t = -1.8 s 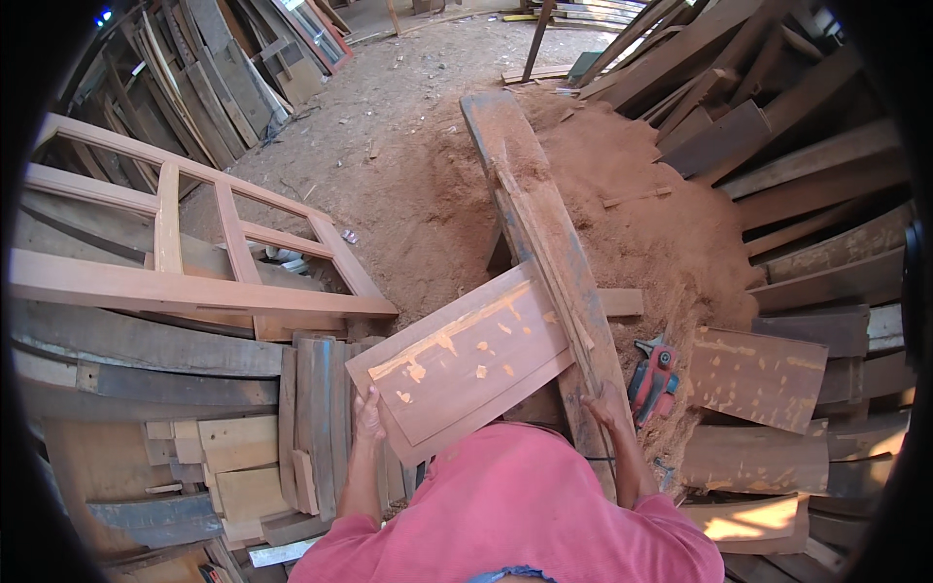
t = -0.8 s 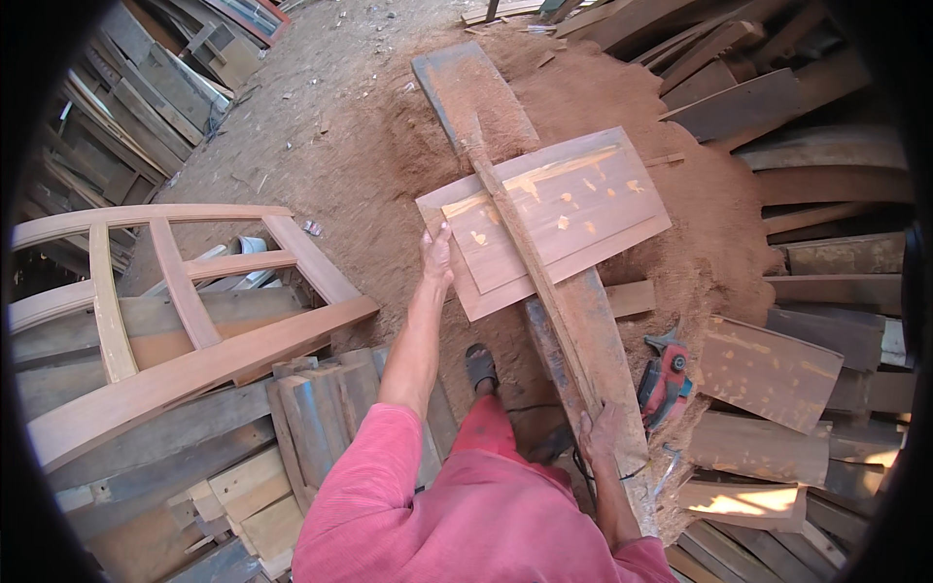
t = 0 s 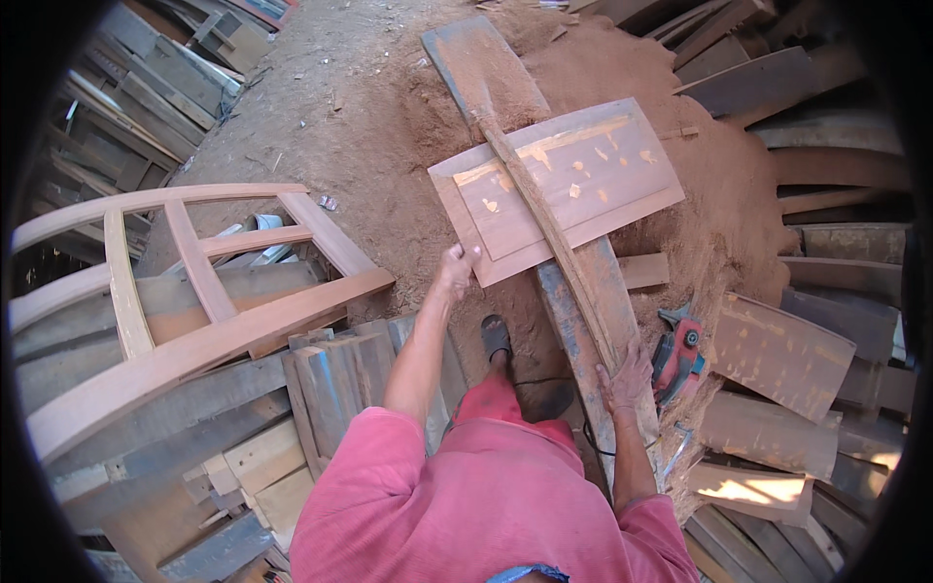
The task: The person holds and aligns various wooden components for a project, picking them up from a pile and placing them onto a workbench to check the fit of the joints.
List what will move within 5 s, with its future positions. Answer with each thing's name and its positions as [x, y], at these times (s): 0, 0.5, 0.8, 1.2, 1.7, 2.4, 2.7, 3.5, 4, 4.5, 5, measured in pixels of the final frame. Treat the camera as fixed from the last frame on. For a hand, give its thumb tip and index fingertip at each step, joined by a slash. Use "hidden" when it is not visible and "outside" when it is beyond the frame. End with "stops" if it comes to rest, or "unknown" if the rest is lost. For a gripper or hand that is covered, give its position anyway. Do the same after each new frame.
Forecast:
long thin wooden strip: [564, 259] [574, 246] [588, 239] [595, 233] [585, 242] [572, 269] stops
red electric hand planer: [678, 357] [678, 357] [678, 357] [678, 357] [678, 357] [678, 357] [676, 354] [698, 365] [481, 284] [472, 267] [455, 229]
left hand: [479, 244]/[481, 245] [500, 254]/[499, 260] [513, 269]/[507, 277] [512, 275]/[507, 284] [511, 277]/[509, 278] [572, 256]/[544, 225] [583, 263]/[566, 236] [579, 274]/[577, 258] [444, 337]/[428, 314] [474, 315]/[449, 293] [452, 271]/[435, 253]
right hand: [599, 367]/[635, 340] [608, 366]/[643, 338] [621, 371]/[655, 343] [628, 373]/[660, 344] [619, 375]/[654, 349] [675, 402]/[695, 398] [653, 377]/[671, 371] [708, 373]/[711, 359] [508, 313]/[506, 313] [469, 311]/[476, 306] [442, 262]/[455, 258]

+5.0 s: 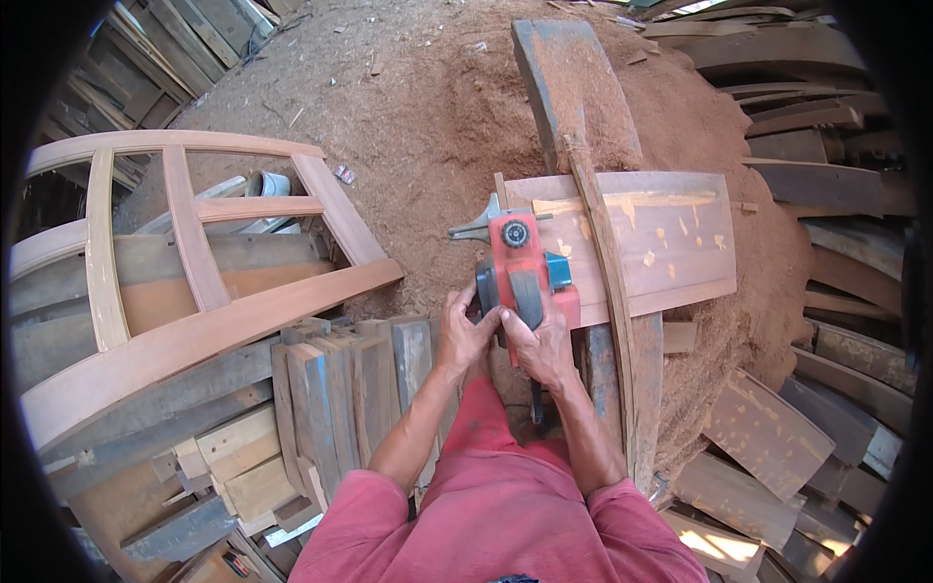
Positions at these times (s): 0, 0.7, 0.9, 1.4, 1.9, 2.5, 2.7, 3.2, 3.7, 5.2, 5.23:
red electric hand planer: [522, 273] [510, 227] [510, 320] [523, 365] [526, 316] [515, 235] [512, 206] [463, 279] [516, 313] [482, 302] [483, 309]
left hand: [501, 311]/[483, 284] [479, 255]/[467, 233] [466, 350]/[458, 323] [496, 392]/[478, 368] [500, 347]/[484, 324] [490, 269]/[477, 252] [486, 237]/[477, 222] [439, 320]/[422, 300] [491, 349]/[471, 321] [455, 338]/[440, 318] [455, 344]/[442, 325]
right hand: [505, 313]/[516, 307] [493, 271]/[504, 255] [500, 372]/[507, 348] [507, 409]/[518, 391] [508, 360]/[518, 354] [496, 268]/[510, 263] [491, 228]/[506, 223] [450, 325]/[463, 307] [505, 356]/[510, 349] [471, 349]/[479, 337] [472, 356]/[480, 344]

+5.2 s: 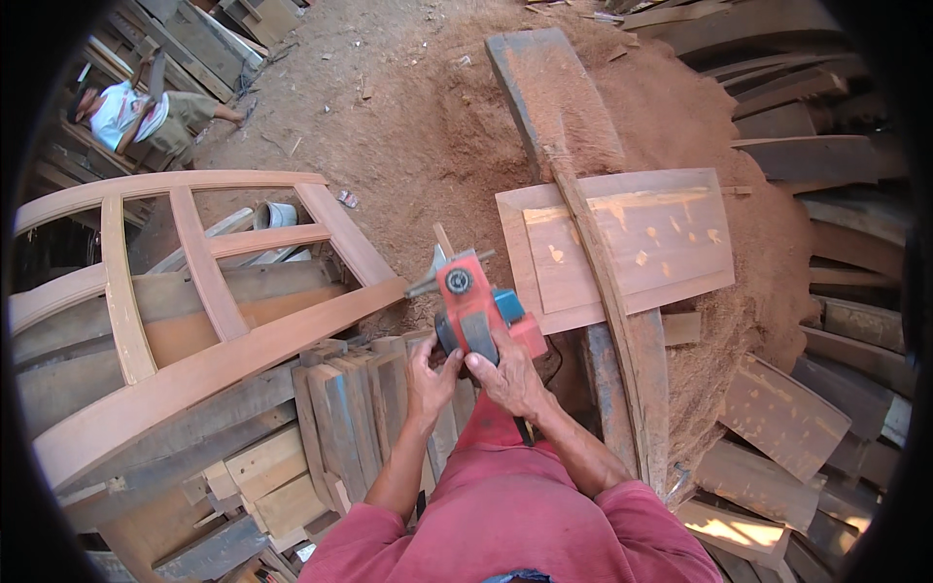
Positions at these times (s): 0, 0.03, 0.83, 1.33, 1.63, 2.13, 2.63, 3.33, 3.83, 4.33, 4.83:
red electric hand planer: [475, 315] [477, 321] [514, 357] [499, 377] [487, 365] [446, 341] [663, 358] [609, 362] [518, 310] [507, 255] [442, 215]
left hand: [457, 349]/[443, 332] [457, 355]/[445, 338] [494, 391]/[479, 371] [486, 410]/[471, 390] [482, 401]/[459, 379] [439, 373]/[416, 357] [503, 268]/[485, 259] [495, 372]/[493, 368] [507, 354]/[480, 324] [494, 290]/[473, 265] [405, 262]/[396, 250]
right hand: [467, 359]/[476, 347] [469, 365]/[478, 353] [506, 400]/[515, 394] [495, 412]/[501, 407] [485, 399]/[492, 393] [459, 368]/[468, 377] [691, 402]/[678, 378] [618, 396]/[607, 382] [510, 353]/[514, 342] [492, 287]/[502, 282] [435, 264]/[452, 244]

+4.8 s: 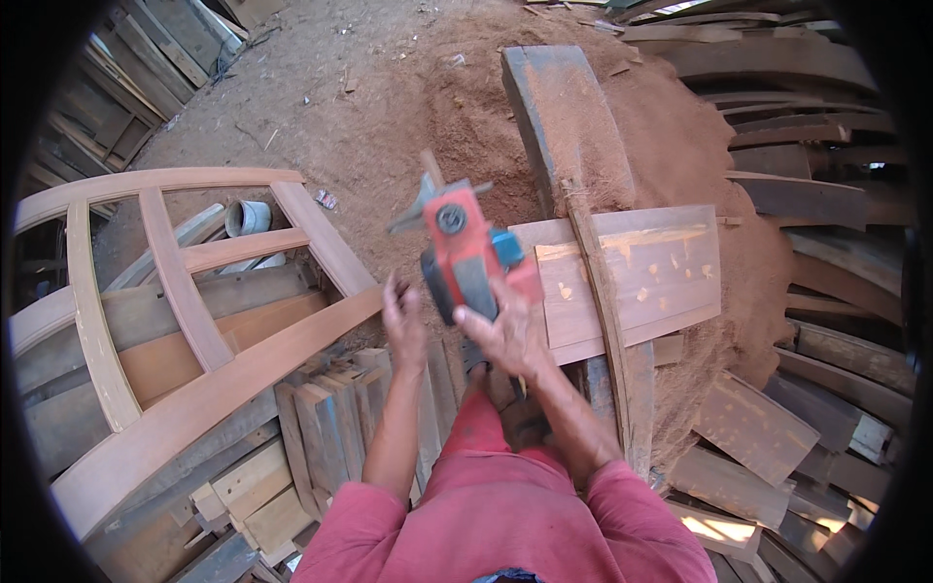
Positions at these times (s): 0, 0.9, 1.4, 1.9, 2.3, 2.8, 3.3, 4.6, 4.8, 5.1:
wooden door panel with yellow filler patches: [618, 283] [629, 275] [640, 278] [628, 271] [638, 273] [636, 281] [537, 374] [663, 459] [731, 545] [792, 541]
long thin wooden strip: [614, 347] [614, 347] [614, 347] [614, 347] [614, 347] [668, 416] [654, 406] [708, 560] stops
red electric hand planer: [469, 259] [712, 418] [682, 404] [675, 409] [672, 417] stops
left hand: [409, 291]/[395, 273] [498, 269]/[482, 270] [494, 268]/[469, 274] [485, 262]/[468, 260] [495, 258]/[491, 256] [506, 276]/[502, 268] [397, 388]/[401, 375] [690, 516]/[726, 346] [699, 456]/[703, 353] [634, 500]/[714, 398]
right hand: [460, 311]/[472, 284] [715, 434]/[713, 430] [677, 417]/[685, 408] [663, 435]/[678, 430] [601, 448]/[626, 439] [601, 463]/[618, 458] [630, 445]/[645, 435] [625, 429]/[642, 394] [641, 424]/[651, 389] [646, 358]/[644, 360]

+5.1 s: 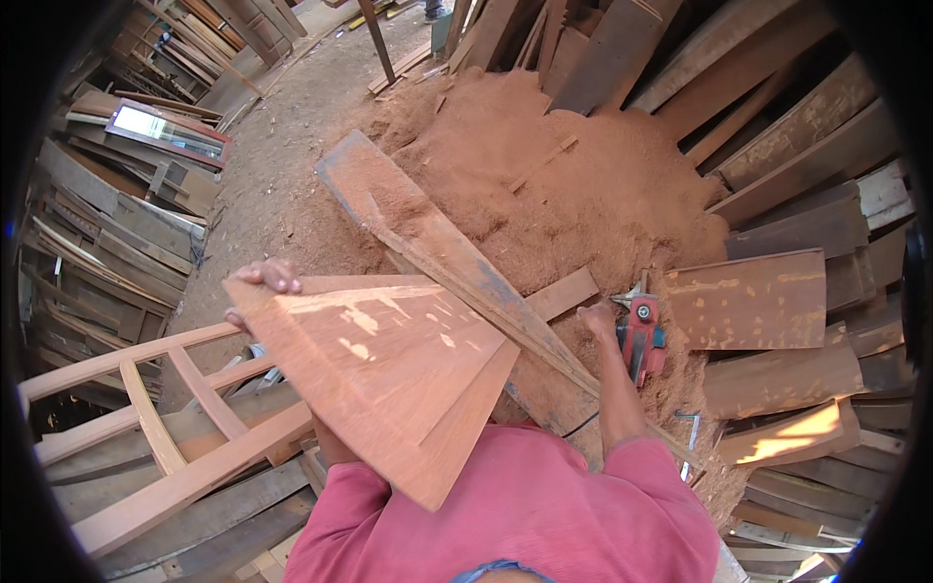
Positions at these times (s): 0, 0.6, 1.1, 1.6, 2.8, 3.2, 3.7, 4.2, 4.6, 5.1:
wooden door panel with yellow filler patches: [391, 364] [375, 384] [411, 344] [466, 374] [527, 440] [566, 458] [548, 446] [524, 469] [552, 456] [423, 336]
short grooved wooden block: [561, 294] [549, 273] [636, 264] [698, 389] [645, 548] outside [657, 556] [664, 545] outside [670, 451]
left hand: [222, 342]/[244, 294] [224, 332]/[228, 287] [256, 294]/[278, 270] [329, 311]/[326, 277] [540, 455]/[533, 387] [572, 441]/[586, 384] [560, 440]/[564, 412] [506, 469]/[514, 449] [510, 431]/[500, 402] [247, 256]/[292, 228]
right hand: [563, 313]/[567, 316] [546, 274]/[550, 276] [654, 259]/[605, 249] [693, 376]/[701, 323] [672, 516]/[724, 457] [646, 526]/[711, 472] [674, 526]/[731, 490] [678, 526]/[721, 485] [676, 551]/[755, 509] [677, 421]/[696, 382]

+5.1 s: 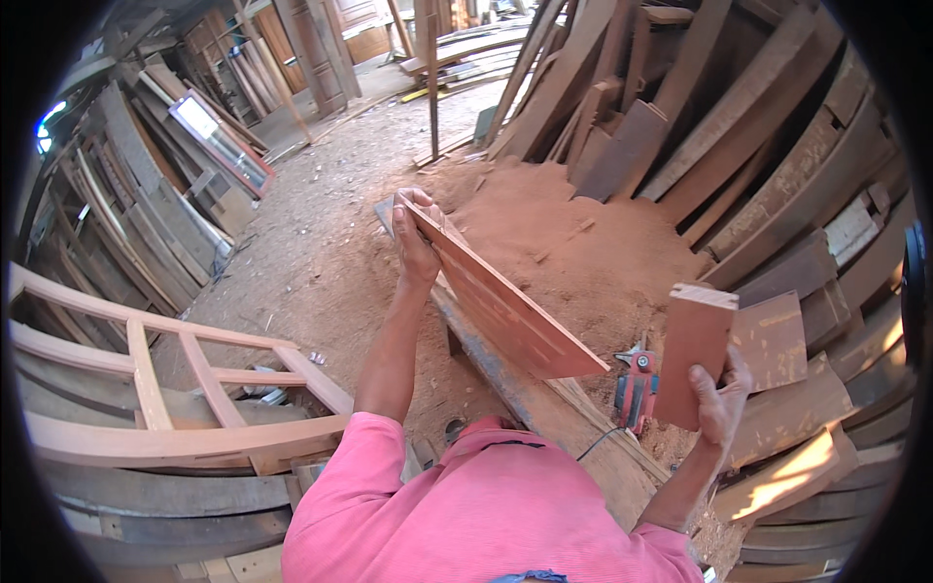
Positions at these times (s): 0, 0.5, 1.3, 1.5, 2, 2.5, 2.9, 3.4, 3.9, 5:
wooden door panel with yellow filler patches: [503, 306] [454, 333] [448, 346] [456, 330] [452, 305] [578, 364] [594, 383] [618, 381] [602, 367] [460, 344]
short grooved wooden block: [694, 356] [644, 366] [607, 345] [607, 335] [635, 374] [748, 393] [697, 417] [702, 417] [688, 383] [630, 373]
left hand: [389, 207]/[422, 205] [335, 248]/[376, 233] [332, 278]/[356, 253] [350, 255]/[381, 239] [349, 223]/[380, 214] [497, 299]/[498, 289] [568, 348]/[552, 333] [621, 389]/[602, 363] [627, 380]/[608, 353] [350, 289]/[372, 264]
right hand: [694, 367]/[703, 346] [646, 372]/[650, 349] [611, 347]/[612, 331] [610, 337]/[611, 322] [643, 372]/[642, 353] [754, 444]/[783, 370] [702, 470]/[732, 418] [695, 468]/[731, 408] [690, 444]/[724, 384] [636, 366]/[631, 348]

